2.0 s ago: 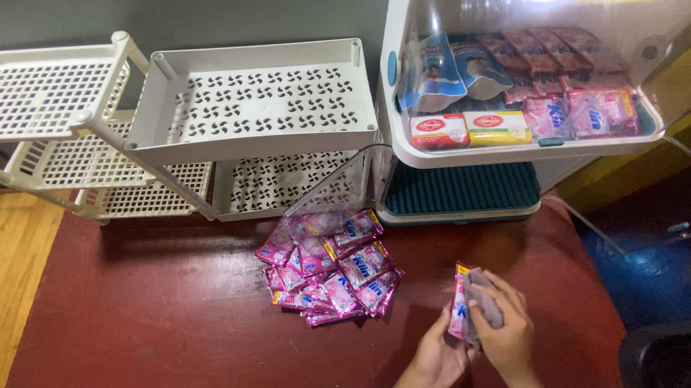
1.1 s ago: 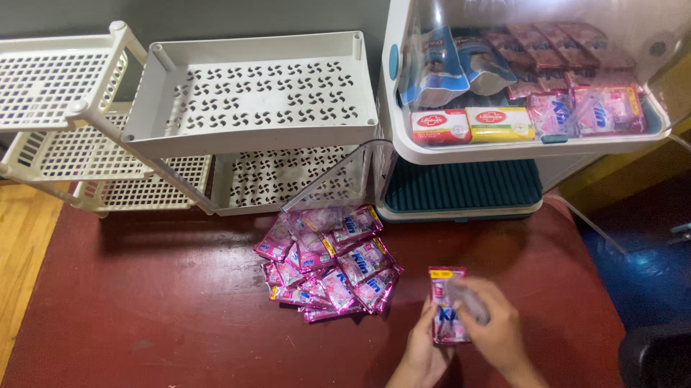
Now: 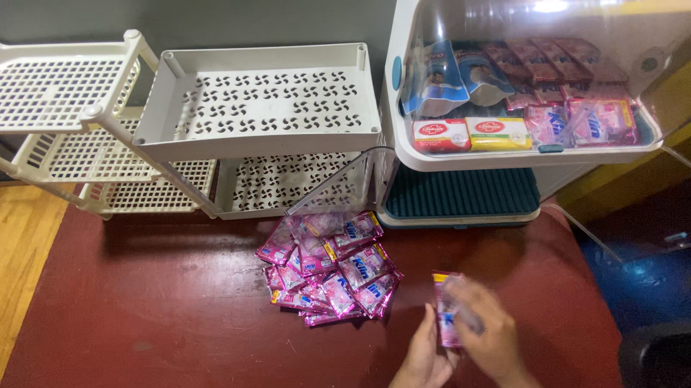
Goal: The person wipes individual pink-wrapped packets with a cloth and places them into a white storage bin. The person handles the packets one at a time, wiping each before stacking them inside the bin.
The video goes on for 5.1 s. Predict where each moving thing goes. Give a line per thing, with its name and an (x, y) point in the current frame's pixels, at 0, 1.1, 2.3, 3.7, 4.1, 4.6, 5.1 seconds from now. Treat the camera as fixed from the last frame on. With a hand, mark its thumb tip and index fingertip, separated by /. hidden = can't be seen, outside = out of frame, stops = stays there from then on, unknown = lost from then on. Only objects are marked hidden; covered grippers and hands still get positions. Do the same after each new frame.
gray wiping cloth: (464, 305) (444, 333) (471, 307) (459, 316) (477, 297) (473, 305) (465, 312)
right hand: (458, 319)/(451, 291) (437, 330)/(443, 310) (454, 315)/(460, 291) (451, 320)/(450, 299) (461, 307)/(463, 288) (459, 312)/(462, 290) (459, 319)/(456, 293)

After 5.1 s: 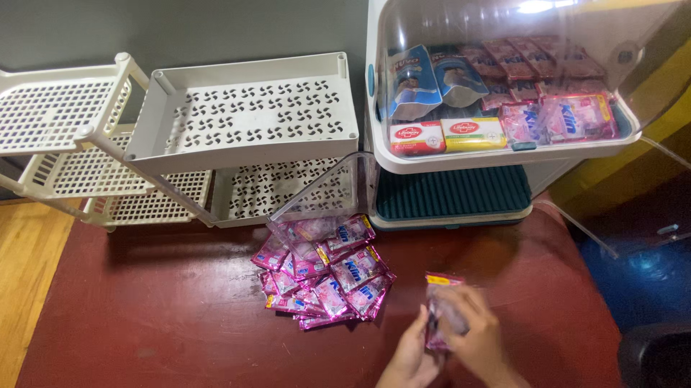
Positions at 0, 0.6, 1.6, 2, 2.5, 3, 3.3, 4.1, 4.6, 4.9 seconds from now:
gray wiping cloth: (450, 315) (443, 338) (440, 337) (431, 339) (476, 330) (468, 313) (464, 308) (444, 314) (449, 304) (446, 323)
pink Klin packet: (442, 311) (428, 306) (425, 307) (420, 304) (426, 305) (403, 300) (441, 324) (429, 297) (441, 287) (434, 284)
left hand: (419, 307)/(447, 308) (410, 304)/(435, 306) (407, 304)/(432, 303) (401, 299)/(433, 302) (390, 299)/(426, 286) (375, 288)/(412, 275) (425, 307)/(453, 302) (411, 300)/(432, 297) (423, 292)/(445, 289) (416, 293)/(441, 292)
right hand: (445, 322)/(441, 296) (437, 338)/(431, 318) (436, 341)/(429, 319) (424, 348)/(422, 317) (466, 317)/(464, 313) (459, 322)/(465, 303) (448, 326)/(459, 292) (438, 321)/(436, 293) (443, 307)/(441, 283) (440, 327)/(438, 303)

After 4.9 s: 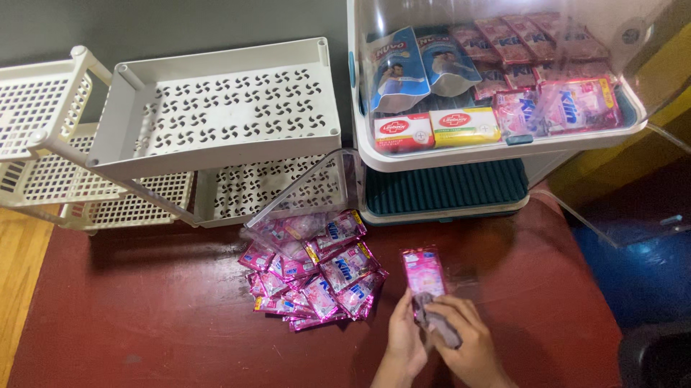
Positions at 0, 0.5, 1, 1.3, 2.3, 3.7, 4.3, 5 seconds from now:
gray wiping cloth: (439, 322) (445, 326) (428, 326) (448, 313) (459, 305) (464, 305) (483, 311) (427, 332)
pink Klin packet: (425, 285) (422, 287) (414, 291) (418, 289) (380, 196) stops
pink Klin packet: (348, 266) (348, 266) (348, 266) (348, 266) (348, 266) (389, 293) (415, 297) (416, 303)
left hand: (409, 292)/(434, 289) (407, 290)/(430, 286) (400, 295)/(425, 294) (410, 293)/(419, 273) (416, 221)/(391, 200) (399, 291)/(399, 283) (394, 293)/(410, 282) (396, 297)/(430, 294)
right hand: (433, 327)/(430, 302) (439, 326)/(434, 303) (426, 328)/(421, 305) (438, 315)/(435, 295) (455, 314)/(459, 295) (460, 314)/(465, 293) (476, 312)/(481, 294) (422, 329)/(418, 305)

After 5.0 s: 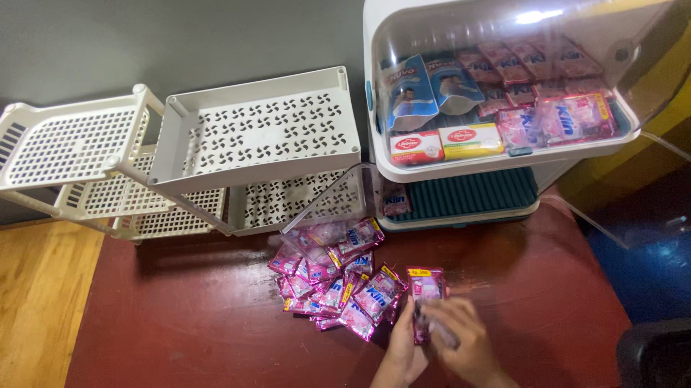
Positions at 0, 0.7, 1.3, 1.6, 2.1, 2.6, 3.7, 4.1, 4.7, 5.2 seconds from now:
gray wiping cloth: (438, 329) (412, 317) (418, 328) (431, 317) (429, 329) (434, 333) (445, 288) (441, 301) (445, 304) (443, 314)
pink Klin packet: (428, 303) (409, 302) (412, 299) (422, 305) (408, 300) (400, 301) (441, 316) (435, 313) (428, 302) (416, 298)
left hand: (409, 297)/(441, 294) (389, 297)/(419, 299) (394, 299)/(420, 299) (403, 300)/(432, 304) (388, 293)/(419, 293) (383, 296)/(408, 291) (417, 303)/(444, 300) (412, 303)/(439, 300) (409, 296)/(432, 294) (398, 292)/(420, 287)
right hand: (434, 326)/(429, 303) (410, 321)/(402, 296) (420, 330)/(408, 305) (427, 325)/(421, 295) (423, 326)/(415, 312) (428, 328)/(420, 315) (441, 300)/(432, 277) (437, 309)/(428, 289) (440, 308)/(430, 287) (439, 315)/(430, 297)

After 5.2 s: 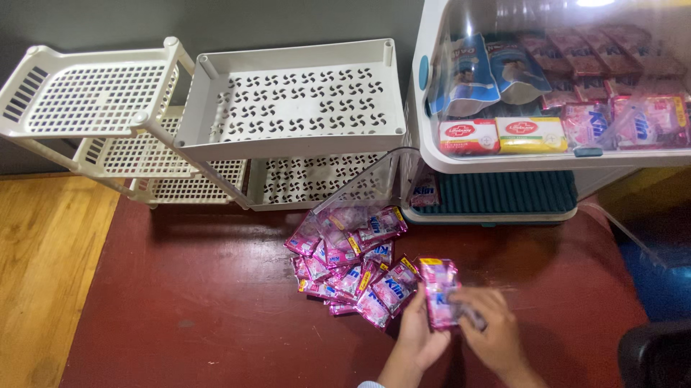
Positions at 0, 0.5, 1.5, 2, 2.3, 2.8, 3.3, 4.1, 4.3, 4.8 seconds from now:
gray wiping cloth: (469, 313) (450, 326) (457, 316) (453, 308) (454, 335) (458, 329) (464, 321) (464, 333) (471, 293) (470, 303)
pink Klin packet: (439, 293) (437, 293) (442, 297) (446, 304) (439, 293) (438, 292) (442, 300) (440, 292) (457, 307) (426, 284)
left hand: (421, 285)/(444, 282) (408, 284)/(442, 282) (407, 282)/(443, 277) (417, 288)/(452, 289) (408, 278)/(445, 280) (406, 278)/(441, 274) (406, 282)/(441, 278) (406, 278)/(440, 273) (423, 289)/(456, 285) (401, 270)/(425, 262)
right hand: (463, 313)/(456, 294) (445, 327)/(443, 303) (454, 307)/(452, 291) (449, 312)/(440, 289) (449, 331)/(439, 307) (452, 327)/(444, 304) (457, 319)/(451, 295) (453, 321)/(449, 298) (462, 298)/(458, 277) (452, 316)/(456, 279)

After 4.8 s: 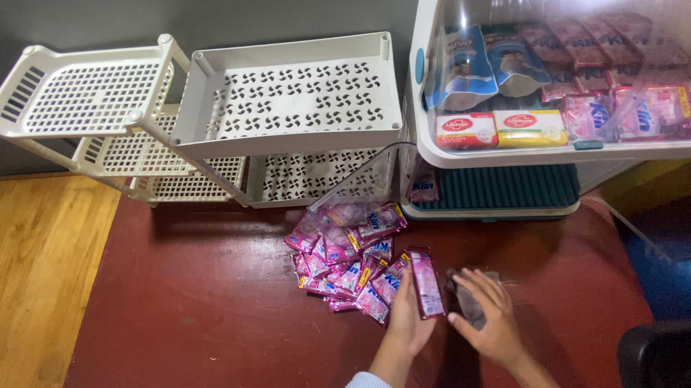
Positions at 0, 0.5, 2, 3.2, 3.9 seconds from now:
pink Klin packet: (425, 283) (440, 264) (451, 187) stops
pink Klin packet: (391, 280) (391, 280) (406, 278) (444, 299) (456, 311)
left hand: (402, 268)/(426, 261) (422, 269)/(450, 261) (412, 278)/(404, 275) (422, 285)/(451, 280) (429, 292)/(466, 297)
right hand: (453, 315)/(457, 278) (473, 280)/(463, 272) (465, 308)/(471, 277) (448, 314)/(459, 305) (456, 309)/(457, 283)

